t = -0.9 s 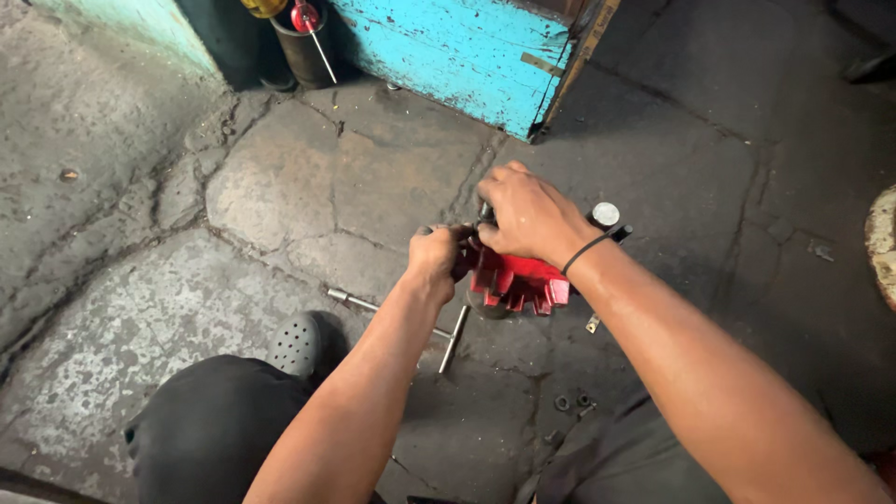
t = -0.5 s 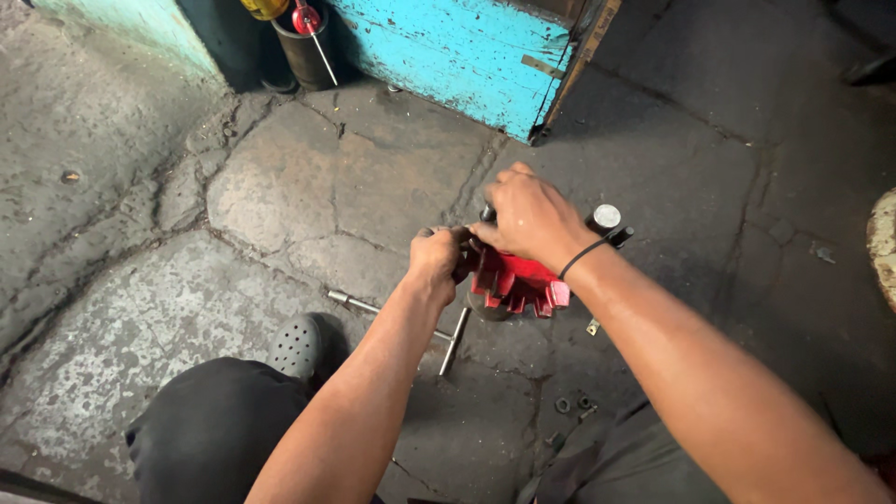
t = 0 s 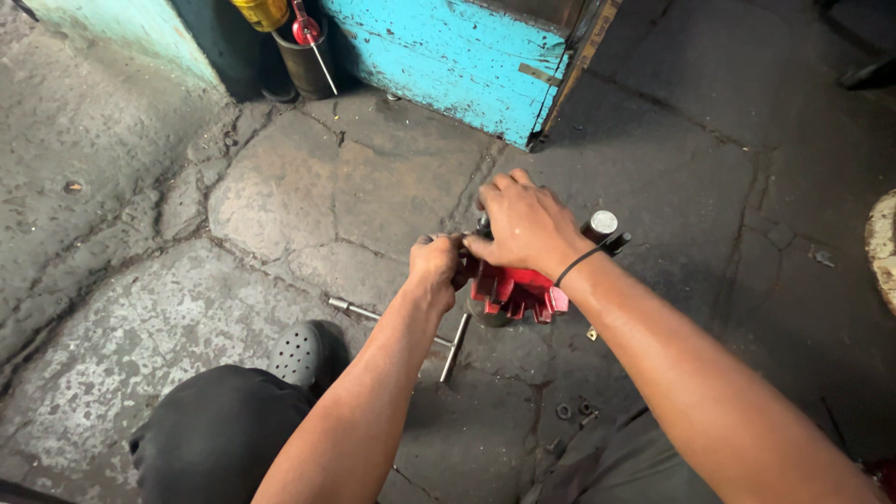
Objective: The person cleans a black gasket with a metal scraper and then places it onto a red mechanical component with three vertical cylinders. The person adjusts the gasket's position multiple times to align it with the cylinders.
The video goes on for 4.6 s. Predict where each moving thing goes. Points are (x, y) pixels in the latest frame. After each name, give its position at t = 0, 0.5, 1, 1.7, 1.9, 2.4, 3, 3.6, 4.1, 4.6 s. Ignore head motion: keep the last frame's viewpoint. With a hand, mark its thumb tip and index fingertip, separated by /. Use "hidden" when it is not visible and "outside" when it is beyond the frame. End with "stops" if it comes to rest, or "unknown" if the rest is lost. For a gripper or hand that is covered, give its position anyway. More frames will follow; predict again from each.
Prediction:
black gasket: (542, 248) (540, 253) (540, 254) (540, 249) (540, 249) (539, 248) (541, 245) (540, 245) (520, 249) (531, 238)
left hand: (461, 233)/(456, 237) (459, 235)/(464, 245) (461, 240)/(463, 248) (461, 240)/(465, 246) (456, 241)/(463, 244) (451, 238)/(463, 240) (453, 228)/(459, 238) (454, 228)/(458, 240) (469, 221)/(463, 217) (460, 168)/(474, 200)
right hand: (474, 242)/(493, 212) (471, 242)/(497, 222) (476, 246)/(484, 214) (477, 248)/(489, 214) (471, 243)/(497, 220) (469, 243)/(488, 212) (479, 244)/(491, 219) (478, 245)/(487, 220) (497, 143)/(493, 148) (634, 192)/(609, 204)

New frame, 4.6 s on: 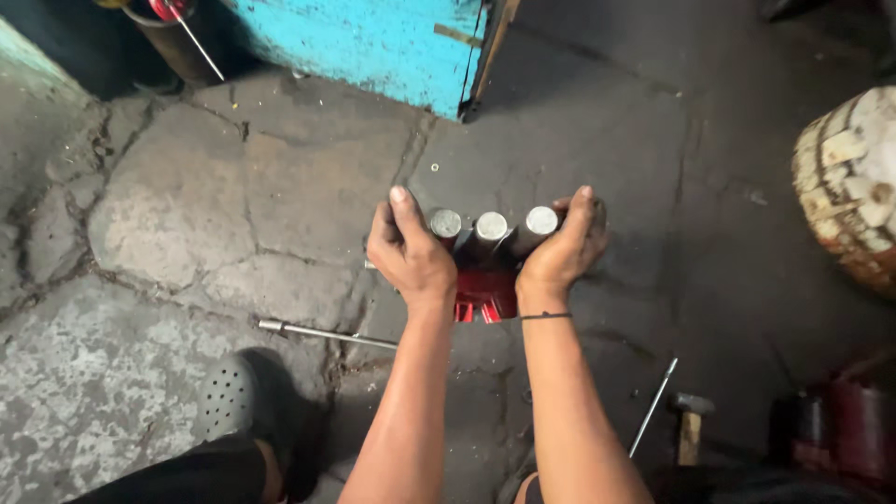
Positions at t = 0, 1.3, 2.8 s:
black gasket: (487, 258) (490, 271) (476, 273)
left hand: (396, 191)/(418, 224) (402, 218)/(416, 246) (409, 193)/(413, 214)
right hand: (591, 194)/(566, 207) (611, 197)/(583, 224) unknown

